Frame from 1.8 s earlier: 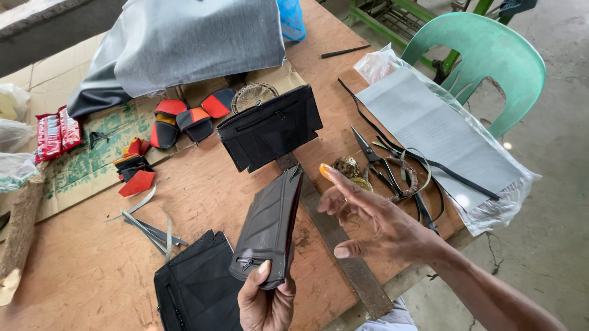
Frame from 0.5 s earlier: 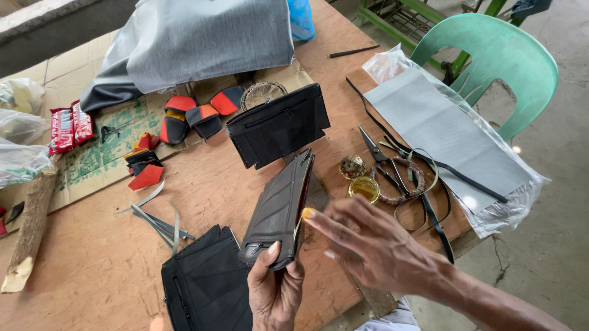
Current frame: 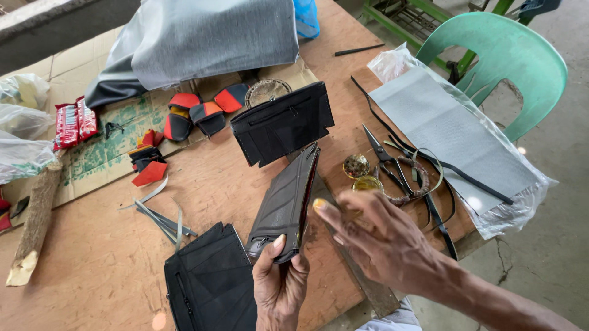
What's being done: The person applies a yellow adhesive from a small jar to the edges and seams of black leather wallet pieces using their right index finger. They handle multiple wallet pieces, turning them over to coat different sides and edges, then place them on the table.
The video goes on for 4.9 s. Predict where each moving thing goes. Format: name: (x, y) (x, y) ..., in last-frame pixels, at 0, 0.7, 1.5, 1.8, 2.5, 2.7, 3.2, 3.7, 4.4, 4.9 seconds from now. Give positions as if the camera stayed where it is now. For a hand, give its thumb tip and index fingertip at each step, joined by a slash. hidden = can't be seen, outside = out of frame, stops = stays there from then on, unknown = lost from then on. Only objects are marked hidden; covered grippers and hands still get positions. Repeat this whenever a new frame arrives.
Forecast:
black leather zippered wallet piece: (284, 204) (288, 209) (286, 215) (291, 215) (299, 209) (301, 211) (302, 209) (302, 204) (298, 199) (278, 215)
left hand: (279, 240)/(290, 223) (282, 244)/(289, 231) (279, 255)/(288, 229) (283, 256)/(291, 227) (291, 248)/(306, 220) (293, 250)/(306, 220) (294, 248)/(306, 215) (296, 239)/(307, 220) (295, 237)/(302, 227) (288, 255)/(282, 224)
right hand: (341, 244)/(314, 227) (343, 238)/(306, 234) (390, 221)/(365, 197) (395, 205)/(370, 198) (383, 231)/(374, 161) (367, 235)/(352, 161) (358, 243)/(334, 208) (352, 234)/(324, 217) (361, 255)/(329, 249) (382, 198)/(357, 170)

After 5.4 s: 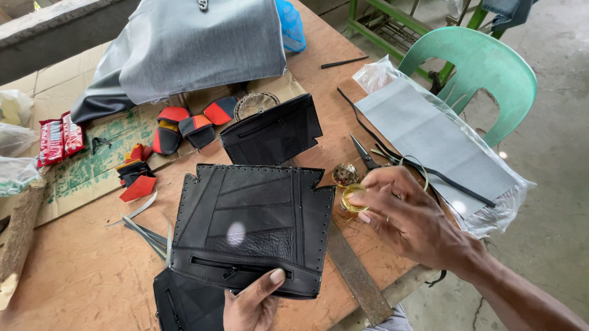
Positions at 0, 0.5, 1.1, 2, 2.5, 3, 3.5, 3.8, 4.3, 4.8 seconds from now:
black leather zippered wallet piece: (252, 228) (249, 227) (248, 224) (245, 217) (244, 218) (241, 216) (215, 202) (209, 293) (212, 287) (207, 285)
left hand: (277, 272)/(271, 260) (276, 273)/(273, 270) (274, 267)/(263, 268) (273, 260)/(266, 261) (271, 260)/(264, 257) (271, 255)/(264, 252) (212, 253)/(234, 232) (228, 239)/(236, 243) (229, 255)/(237, 242) (225, 249)/(236, 238)
right hand: (364, 223)/(345, 194) (359, 263)/(336, 245) (357, 269)/(328, 236) (353, 271)/(321, 253) (353, 266)/(323, 243) (366, 280)/(321, 272) (370, 228)/(362, 204) (368, 223)/(359, 206) (346, 298)/(314, 239) (340, 292)/(314, 241)

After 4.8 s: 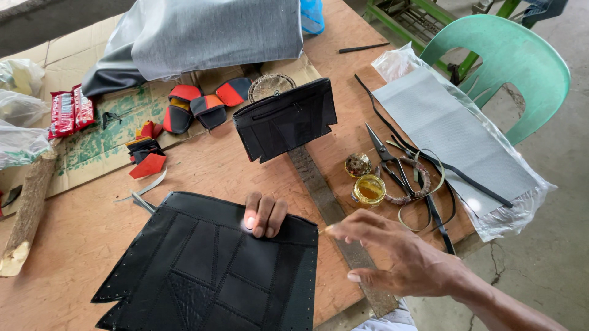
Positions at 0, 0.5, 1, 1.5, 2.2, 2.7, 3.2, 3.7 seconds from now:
black leather zippered wallet piece: (219, 267) (214, 262) (213, 257) (210, 249) (218, 232) (219, 225) (216, 227) (221, 224)
left hand: (238, 232)/(249, 222) (245, 224)/(249, 218) (240, 210)/(243, 209) (239, 198)/(241, 202) (238, 181)/(240, 188) (240, 173)/(243, 180) (235, 179)/(239, 183) (243, 174)/(247, 181)
right hand: (352, 282)/(327, 230) (351, 300)/(320, 263) (349, 317)/(313, 265) (348, 278)/(315, 266) (343, 273)/(322, 254) (340, 299)/(318, 280) (382, 218)/(369, 198) (365, 231)/(363, 194)

